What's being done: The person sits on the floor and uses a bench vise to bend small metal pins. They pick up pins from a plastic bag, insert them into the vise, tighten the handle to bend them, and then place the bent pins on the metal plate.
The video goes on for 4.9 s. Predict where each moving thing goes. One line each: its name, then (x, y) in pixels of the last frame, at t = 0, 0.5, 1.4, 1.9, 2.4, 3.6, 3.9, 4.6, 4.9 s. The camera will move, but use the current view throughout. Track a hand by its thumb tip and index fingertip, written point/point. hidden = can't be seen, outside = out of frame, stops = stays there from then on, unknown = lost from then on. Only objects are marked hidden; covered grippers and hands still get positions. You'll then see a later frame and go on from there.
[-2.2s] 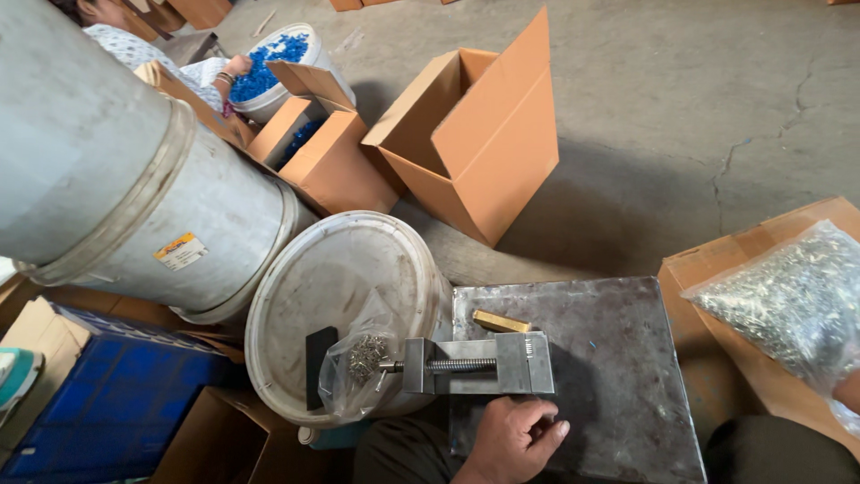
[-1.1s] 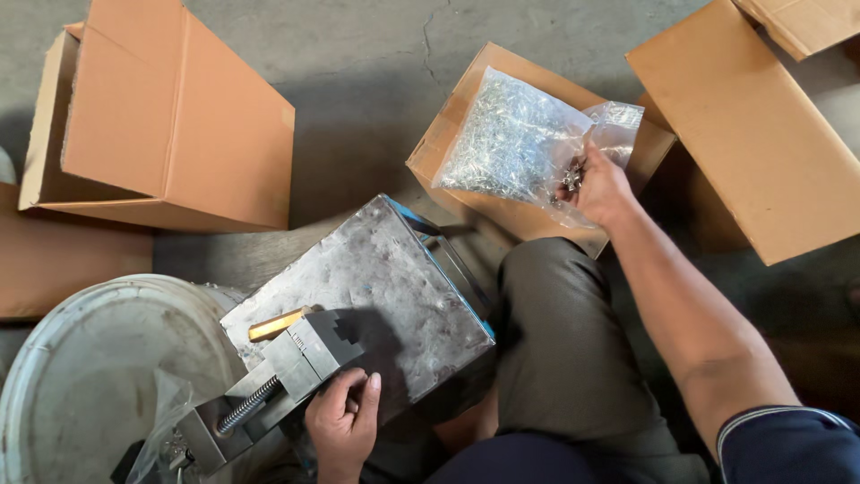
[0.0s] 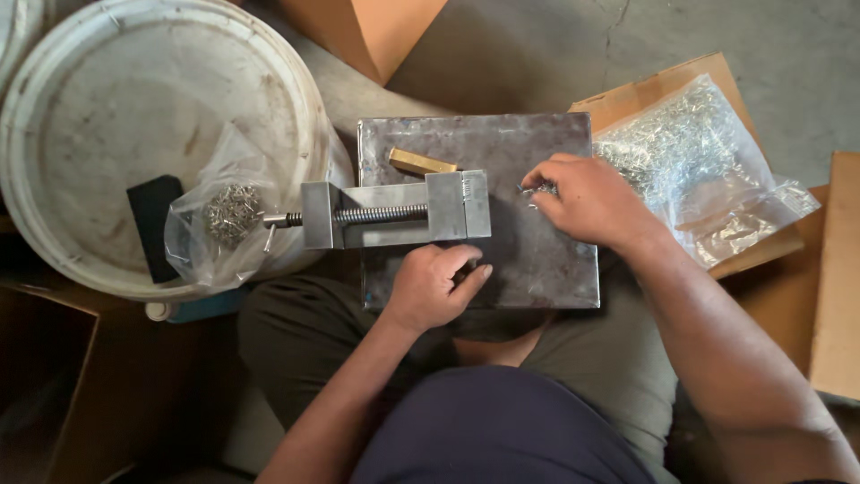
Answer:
small metal pin: hidden hidden (503, 265) (505, 265) (499, 265) (475, 195) hidden hidden hidden
small metal pin: hidden hidden hidden hidden hidden hidden hidden (552, 211) (532, 257)
right hand: (536, 196)/(531, 184) (544, 187)/(536, 174) (516, 266)/(521, 256) (514, 272)/(511, 256) (513, 269)/(513, 260) (493, 202)/(485, 189) (579, 188)/(582, 175) (562, 218)/(565, 208) (542, 257)/(543, 247)

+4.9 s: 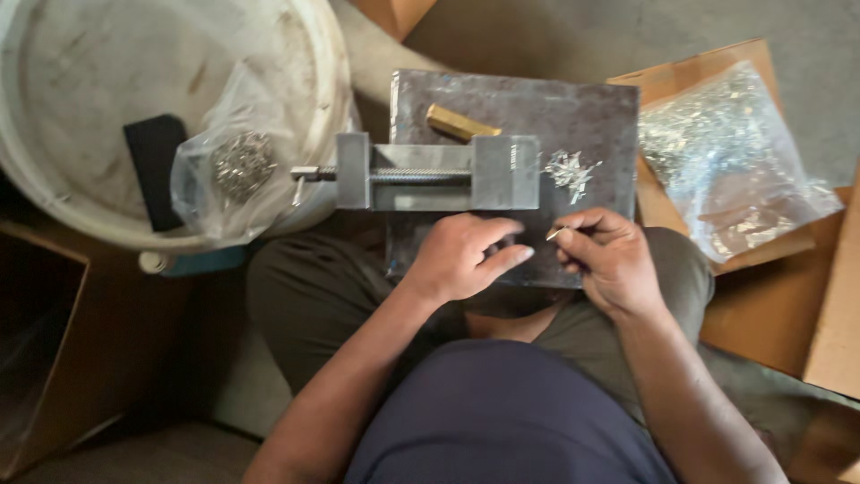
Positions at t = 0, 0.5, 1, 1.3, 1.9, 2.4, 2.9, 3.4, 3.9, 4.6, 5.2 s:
small metal pin: (555, 233) (528, 242) (531, 238) (530, 182) (517, 174) (516, 175) (520, 225) (522, 228) (522, 226) (516, 226) (512, 228)
left hand: (527, 254)/(517, 233) (521, 254)/(512, 249) (519, 253)/(509, 254) (516, 248)/(515, 244) (515, 252)/(515, 242) (515, 256)/(514, 244) (295, 215)/(283, 200) (297, 199)/(303, 159) (296, 182)/(309, 171) (306, 191)/(298, 174) (301, 193)/(286, 173)
right hand: (567, 234)/(568, 224) (532, 252)/(535, 230) (541, 238)/(544, 233) (542, 184)/(551, 180) (530, 177)/(531, 168) (527, 173)/(531, 164) (532, 226)/(540, 221) (532, 232)/(541, 225) (529, 232)/(538, 225) (524, 233)/(534, 228) (519, 233)/(529, 228)

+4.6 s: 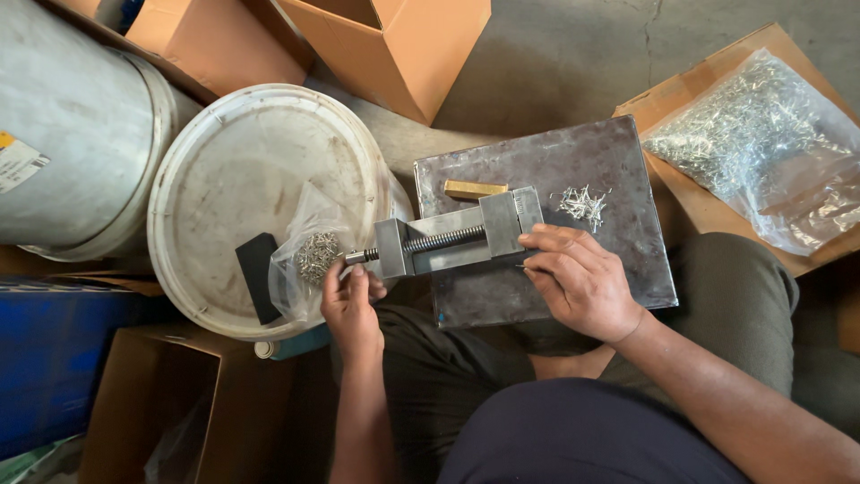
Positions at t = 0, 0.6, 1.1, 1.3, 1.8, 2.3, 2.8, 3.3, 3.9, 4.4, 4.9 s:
small metal pin: (520, 265) (517, 267) (518, 267) (518, 267) (518, 266) (530, 250) (511, 220) (511, 217) (512, 211) stops
left hand: (360, 268)/(354, 257) (355, 271)/(344, 258) (359, 271)/(343, 259) (358, 271)/(343, 258) (357, 265)/(343, 254) (383, 303)/(378, 289) (491, 295)/(484, 279) (437, 295)/(442, 298) (359, 240)/(372, 233) stops
right hand: (531, 270)/(536, 264) (527, 271)/(531, 265) (529, 271)/(533, 265) (529, 272)/(533, 266) (530, 271)/(534, 265) (540, 252)/(543, 244) (520, 221)/(523, 214) (519, 216)/(522, 209) (520, 209)/(527, 200) stops

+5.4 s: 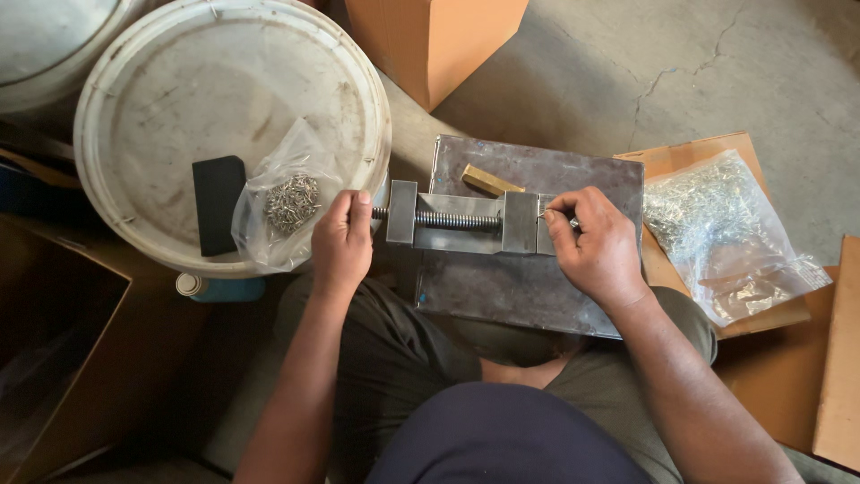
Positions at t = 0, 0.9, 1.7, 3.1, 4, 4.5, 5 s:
left hand: (365, 195)/(370, 204) (369, 190)/(368, 210) (368, 234)/(359, 219) (519, 300)/(509, 286) (518, 307)/(498, 305) (517, 309)/(499, 304) (532, 304)/(521, 293)
right hand: (550, 214)/(557, 211) (551, 215)/(557, 212) (550, 211)/(558, 205) (602, 232)/(597, 222) (572, 310)/(576, 300) (576, 251)/(583, 236) (582, 275)/(592, 266)

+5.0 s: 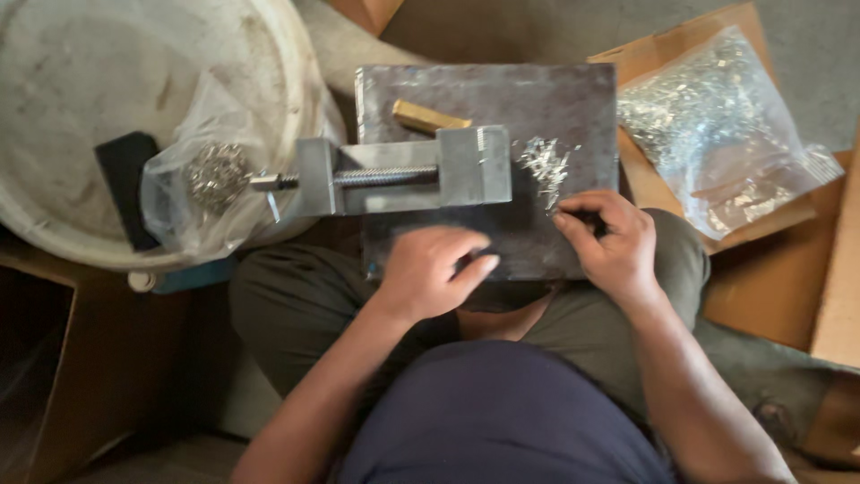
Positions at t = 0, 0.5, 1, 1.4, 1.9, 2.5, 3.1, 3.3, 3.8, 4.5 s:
small metal pin: (554, 211) (507, 244) (517, 196) (492, 169) (492, 161) hidden hidden hidden hidden hidden
left hand: (495, 260)/(484, 247) (503, 251)/(497, 252) (495, 257)/(490, 234) (494, 256)/(492, 238) (494, 256)/(491, 240) (493, 252)/(486, 239) (495, 253)/(485, 241) (495, 253)/(485, 243) (497, 253)/(487, 243) (499, 256)/(494, 230)
right hand: (558, 215)/(568, 204) (516, 254)/(522, 237) (529, 199)/(532, 194) (506, 172)/(506, 162) (505, 166)/(506, 154) (547, 165)/(546, 151) (563, 223)/(563, 213) (561, 225)/(558, 216) (574, 221)/(575, 211) (563, 229)/(567, 224)

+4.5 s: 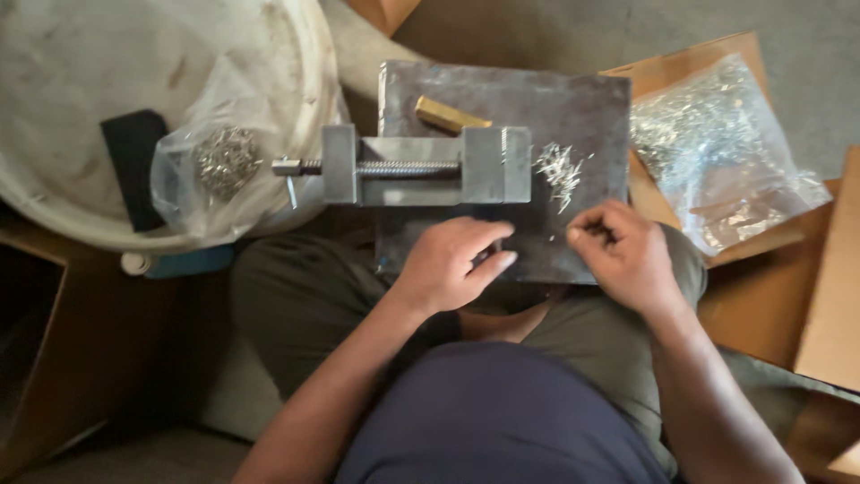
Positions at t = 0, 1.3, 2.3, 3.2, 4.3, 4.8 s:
small metal pin: (570, 229) (530, 197) (512, 170) hidden hidden hidden
small metal pin: hidden hidden hidden hidden (520, 256) (538, 209)
left hand: (512, 257)/(508, 231) (506, 264)/(505, 244) (507, 262)/(506, 244) (504, 255)/(500, 243) (514, 267)/(508, 264) (507, 269)/(508, 252)
right hand: (572, 234)/(575, 230) (542, 199)/(545, 192) (524, 173)/(522, 161) (574, 243)/(577, 233) (530, 262)/(528, 257) (548, 219)/(552, 210)

